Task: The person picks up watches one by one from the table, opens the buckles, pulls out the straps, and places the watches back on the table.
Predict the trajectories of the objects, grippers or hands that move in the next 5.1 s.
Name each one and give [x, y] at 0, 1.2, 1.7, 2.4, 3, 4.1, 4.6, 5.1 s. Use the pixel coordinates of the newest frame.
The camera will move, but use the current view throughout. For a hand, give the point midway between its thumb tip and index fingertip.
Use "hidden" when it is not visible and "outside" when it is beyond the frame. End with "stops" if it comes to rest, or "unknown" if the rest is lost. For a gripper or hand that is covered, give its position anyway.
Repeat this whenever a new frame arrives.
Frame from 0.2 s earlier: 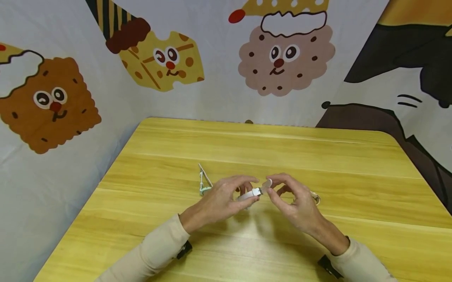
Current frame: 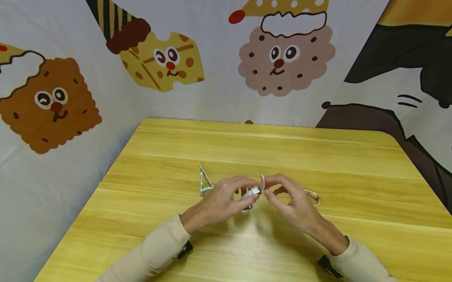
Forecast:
white watch: [254, 195] [252, 201] [252, 201] [257, 202] stops

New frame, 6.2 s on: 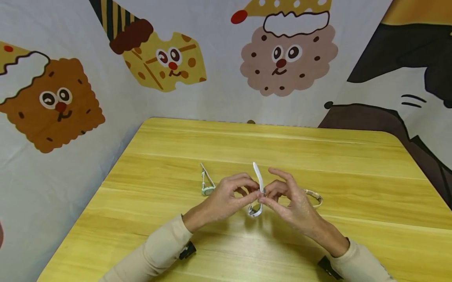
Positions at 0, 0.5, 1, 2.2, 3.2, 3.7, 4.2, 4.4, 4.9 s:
left hand: [262, 195] [261, 193] [259, 192] [262, 188] [258, 185] [255, 182] [254, 179] [252, 177] [249, 175]
right hand: [266, 186] [265, 189] [264, 191] [266, 195] [262, 198] stops

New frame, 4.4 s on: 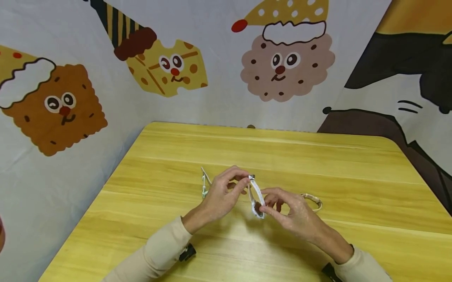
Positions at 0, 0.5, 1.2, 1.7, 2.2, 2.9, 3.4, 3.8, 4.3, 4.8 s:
white watch: [257, 199] [256, 198] [255, 198] [255, 199] [253, 198] [255, 197] [256, 192] [256, 191] [256, 187] [257, 185]

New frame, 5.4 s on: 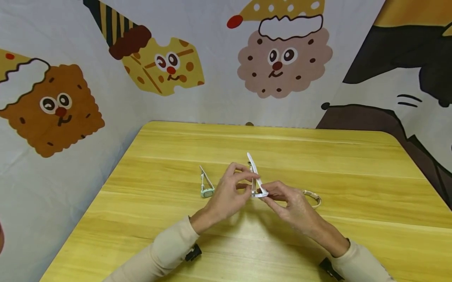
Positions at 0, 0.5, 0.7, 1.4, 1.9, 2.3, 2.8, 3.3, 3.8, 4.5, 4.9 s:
white watch: [258, 183] [258, 184] [258, 185] [249, 180] [241, 177] stops
left hand: [256, 184] [258, 185] [257, 187] [245, 179] [238, 175] [237, 179] [239, 176] [239, 173] [234, 165] [241, 167] [245, 175]
right hand: [263, 197] [263, 197] [262, 198] [274, 186] [275, 186] [274, 187] [276, 190] [278, 190] [283, 190] [295, 191] [300, 196]

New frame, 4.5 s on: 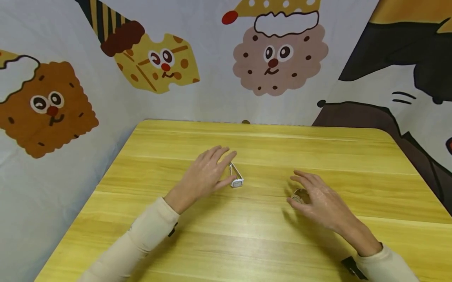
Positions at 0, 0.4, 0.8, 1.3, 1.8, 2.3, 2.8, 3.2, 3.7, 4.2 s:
cream watch: [301, 197] [301, 197] [300, 197] [298, 196] [294, 197] [294, 188] [290, 187] [282, 186] [268, 196] [268, 202]
left hand: [237, 166] [240, 174] [240, 175] [238, 173] [236, 170] [235, 171] [238, 174] [241, 179] [248, 184] [260, 187]
right hand: [291, 189] [295, 194] [296, 199] [296, 200] [298, 200] [296, 196] [292, 193] [287, 192] [277, 197] [271, 203]

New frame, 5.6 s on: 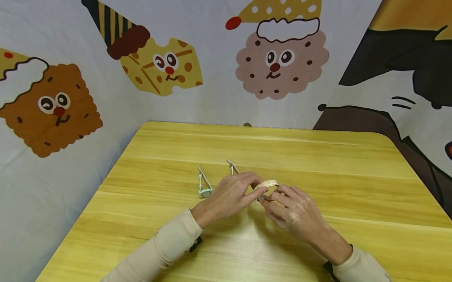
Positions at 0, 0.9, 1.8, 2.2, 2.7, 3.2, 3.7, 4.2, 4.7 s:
left hand: [267, 189] [261, 189] [262, 192] [262, 193] [259, 193] [259, 193] [258, 194] [256, 195] [256, 199]
right hand: [266, 205] [271, 185] [273, 193] [272, 192] [274, 191] [275, 191] [273, 191] [276, 193] [273, 194]

